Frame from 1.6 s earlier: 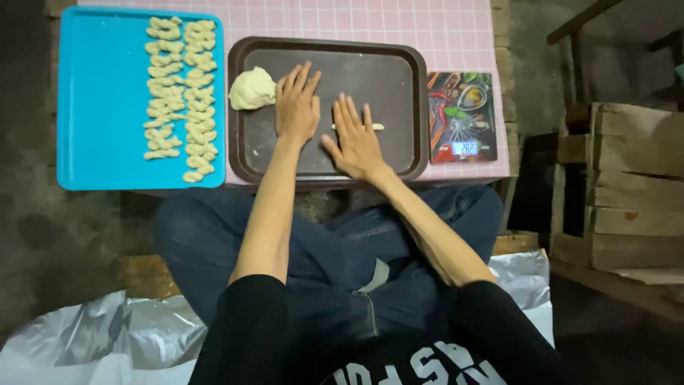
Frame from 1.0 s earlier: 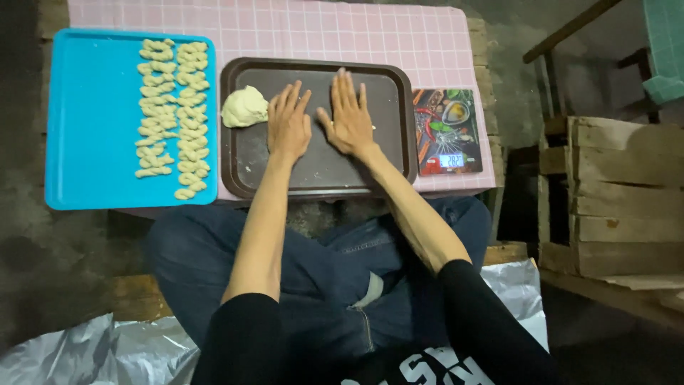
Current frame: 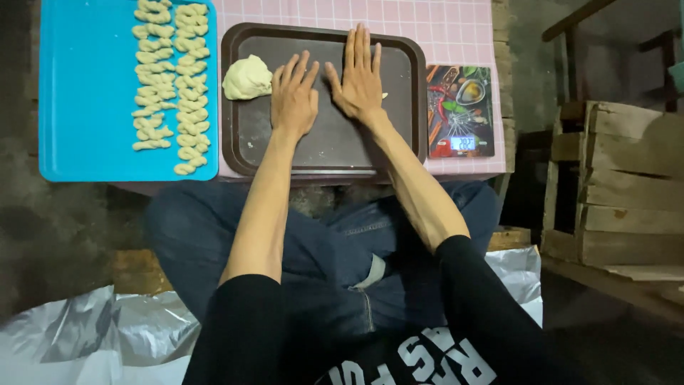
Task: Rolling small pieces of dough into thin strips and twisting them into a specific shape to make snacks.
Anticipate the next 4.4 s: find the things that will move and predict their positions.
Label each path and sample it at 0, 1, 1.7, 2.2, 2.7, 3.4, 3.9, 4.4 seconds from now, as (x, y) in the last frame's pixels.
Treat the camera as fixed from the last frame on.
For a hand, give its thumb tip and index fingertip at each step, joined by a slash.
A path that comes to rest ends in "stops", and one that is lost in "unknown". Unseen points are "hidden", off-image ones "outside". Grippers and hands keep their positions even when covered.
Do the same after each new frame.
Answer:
small dough piece: (360, 96) (356, 102) (353, 95) (348, 121) (355, 114) (355, 122) (359, 112) (355, 116)
left hand: (311, 89)/(315, 63) (341, 109)/(338, 102) (325, 75)/(334, 66) (330, 77)/(345, 71) (333, 80)/(344, 73) (337, 81)/(352, 74) (361, 102)/(355, 75) (357, 101)/(360, 95)
right hand: (328, 65)/(354, 30) (368, 112)/(372, 104) (380, 99)/(373, 83) (370, 103)/(361, 92) (385, 97)/(378, 89) (384, 96)/(376, 89) (372, 101)/(368, 91) (364, 103)/(361, 92)

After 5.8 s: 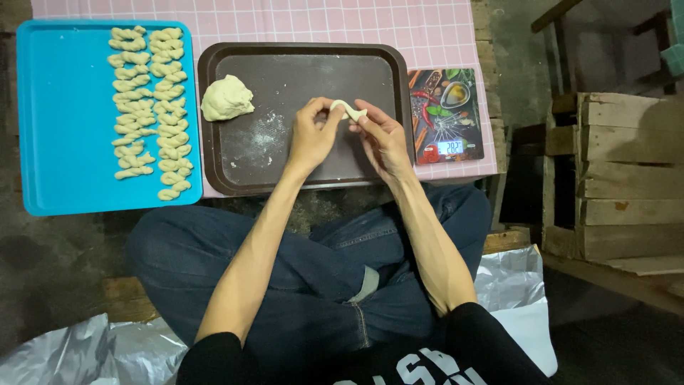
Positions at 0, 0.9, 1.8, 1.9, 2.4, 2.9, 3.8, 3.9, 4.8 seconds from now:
left hand: (340, 109)/(343, 111) (344, 120)/(345, 112) (334, 110)/(333, 100) (334, 108)/(335, 99) (345, 109)/(343, 104) (336, 106)/(331, 100) (333, 113)/(344, 101) (335, 109)/(345, 101) (330, 97)/(337, 116)

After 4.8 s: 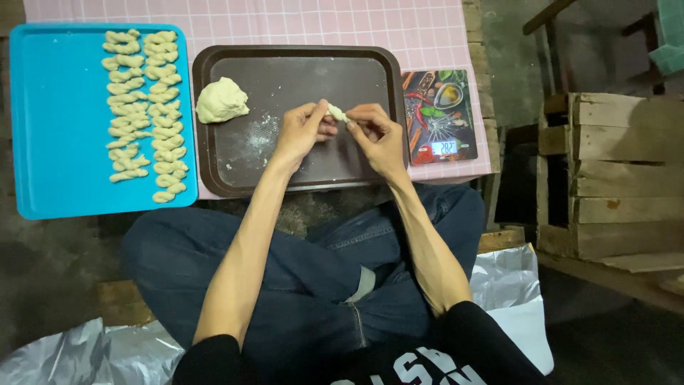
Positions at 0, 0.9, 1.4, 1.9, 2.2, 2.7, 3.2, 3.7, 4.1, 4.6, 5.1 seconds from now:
small dough piece: (337, 112) (345, 112) (328, 109) (243, 68) (103, 134) (122, 182) (131, 190) (130, 185) (131, 188) (124, 184) (124, 184)
left hand: (325, 101)/(332, 119) (339, 114)/(332, 100) (335, 114)/(320, 99) (248, 74)/(215, 46) (109, 135)/(85, 127) (136, 177)/(113, 182) (124, 199)/(115, 190) (131, 196)/(119, 182) (146, 186)/(128, 188) (75, 148)/(56, 138) (214, 92)/(207, 66)
right hand: (349, 124)/(348, 113) (352, 120)/(361, 97) (339, 124)/(341, 108) (335, 131)/(335, 117) (331, 135)/(329, 121) (325, 138)/(324, 129) (324, 139)/(325, 134) (322, 141)/(324, 136) (322, 142)/(323, 138) (323, 144)/(323, 138) (319, 143)/(317, 131)

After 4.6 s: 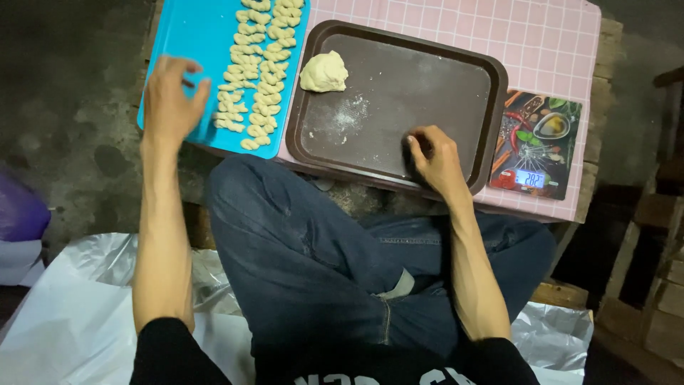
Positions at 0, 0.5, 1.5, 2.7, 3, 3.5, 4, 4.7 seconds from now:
small dough piece: hidden hidden hidden (529, 106) (564, 141) (543, 144) (550, 140) (525, 116)
left hand: (205, 83)/(195, 71) (325, 66)/(327, 40) (358, 71)/(348, 59) (337, 66)/(333, 60) (323, 86)/(322, 73) (317, 83)/(307, 70) (333, 77)/(323, 62) (391, 37)/(389, 47)
right hand: (411, 141)/(413, 135) (408, 139)/(410, 127) (347, 66)/(347, 55) (525, 110)/(545, 102) (568, 148)/(578, 147) (579, 152)/(577, 141) (558, 144)/(564, 143) (520, 122)/(532, 104)

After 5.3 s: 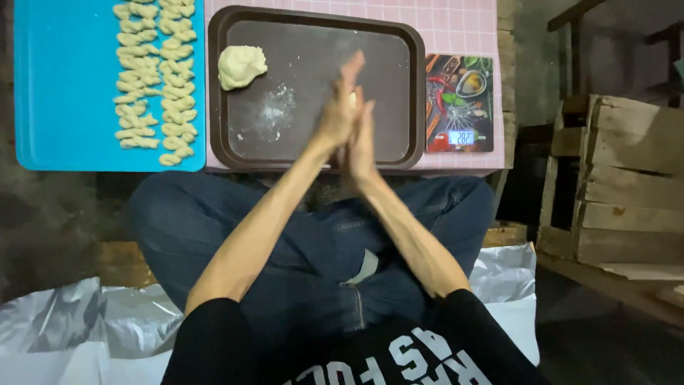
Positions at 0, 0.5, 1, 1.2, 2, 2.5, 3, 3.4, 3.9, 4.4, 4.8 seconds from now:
small dough piece: (353, 99) (346, 118) (346, 120) (351, 127) (351, 127) (352, 126) (352, 126) (350, 118) (349, 110) (348, 106) (349, 112)
left hand: (360, 95)/(359, 56) (325, 87)/(354, 69) (318, 56)/(349, 56) (318, 53)/(330, 56) (362, 70)/(362, 70) (387, 106)/(385, 105) (338, 69)/(329, 92) (313, 83)/(303, 55) (309, 90)/(308, 66) stops
right hand: (370, 108)/(352, 85) (357, 130)/(357, 98) (350, 130)/(350, 103) (372, 125)/(362, 102) (423, 97)/(383, 77) (377, 105)/(397, 83) (355, 126)/(355, 116) (329, 133)/(348, 99) (323, 105)/(343, 73) (319, 105)/(344, 74) (319, 116)/(342, 85)

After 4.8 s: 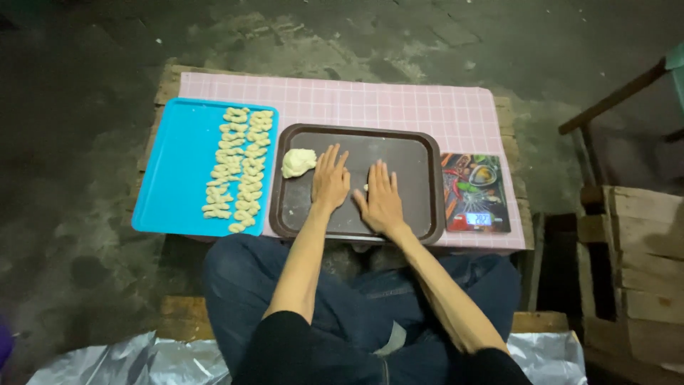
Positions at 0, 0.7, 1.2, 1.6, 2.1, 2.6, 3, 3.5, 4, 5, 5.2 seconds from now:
small dough piece: (376, 188) (375, 178) (374, 180) (372, 192) (378, 165) (376, 193) (377, 182) (380, 182) (377, 207) (380, 201) (382, 182)
right hand: (352, 192)/(371, 169) (352, 172)/(369, 149) (355, 181)/(372, 158) (354, 205)/(367, 181) (358, 150)/(376, 130) (356, 205)/(371, 183) (354, 181)/(370, 162) (359, 179)/(377, 160) (351, 233)/(365, 207) (354, 216)/(367, 192) (360, 179)/(376, 157)

